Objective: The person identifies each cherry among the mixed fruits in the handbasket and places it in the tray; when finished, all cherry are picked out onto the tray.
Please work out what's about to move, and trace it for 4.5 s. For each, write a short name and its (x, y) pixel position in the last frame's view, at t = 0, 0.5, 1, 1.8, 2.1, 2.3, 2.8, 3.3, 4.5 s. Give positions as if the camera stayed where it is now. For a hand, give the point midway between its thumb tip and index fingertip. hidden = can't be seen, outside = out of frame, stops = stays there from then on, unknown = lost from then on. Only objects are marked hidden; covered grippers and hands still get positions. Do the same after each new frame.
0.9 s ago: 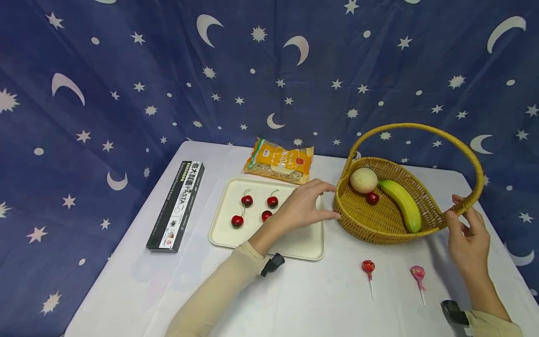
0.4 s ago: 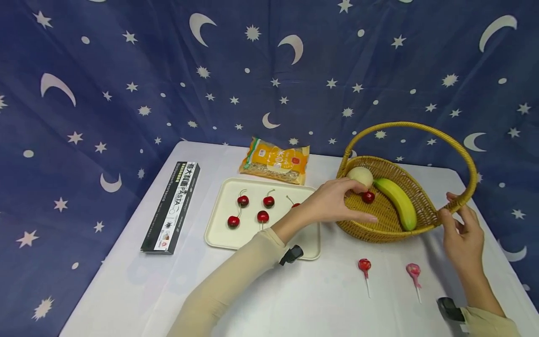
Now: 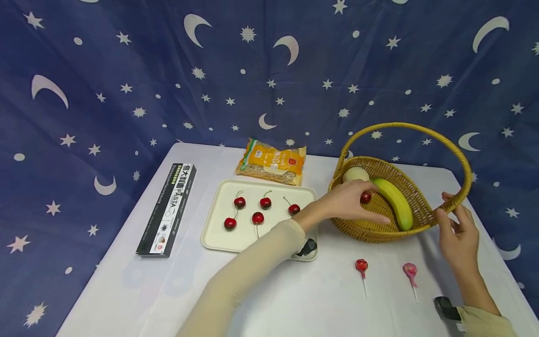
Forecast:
red cherry: (365, 198) hidden hidden (370, 203) (375, 202) (377, 202) (374, 201) (370, 202) (355, 203)
left hand: (382, 204) (388, 196) (390, 199) (367, 207) (379, 205) (381, 205) (380, 205) (375, 206) (360, 206)

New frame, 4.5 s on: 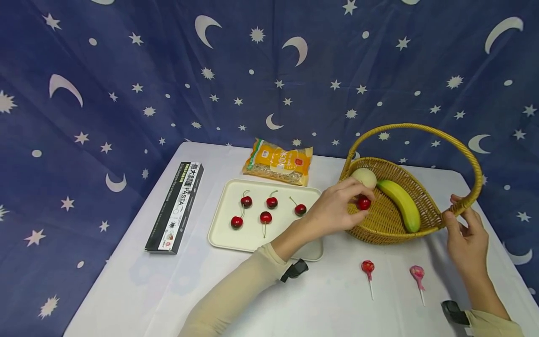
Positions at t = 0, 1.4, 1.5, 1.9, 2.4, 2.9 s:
red cherry: (363, 203) (314, 207) (312, 209) (309, 213) (306, 221) (303, 228)
left hand: (368, 207) (320, 210) (317, 211) (314, 216) (312, 225) (310, 231)

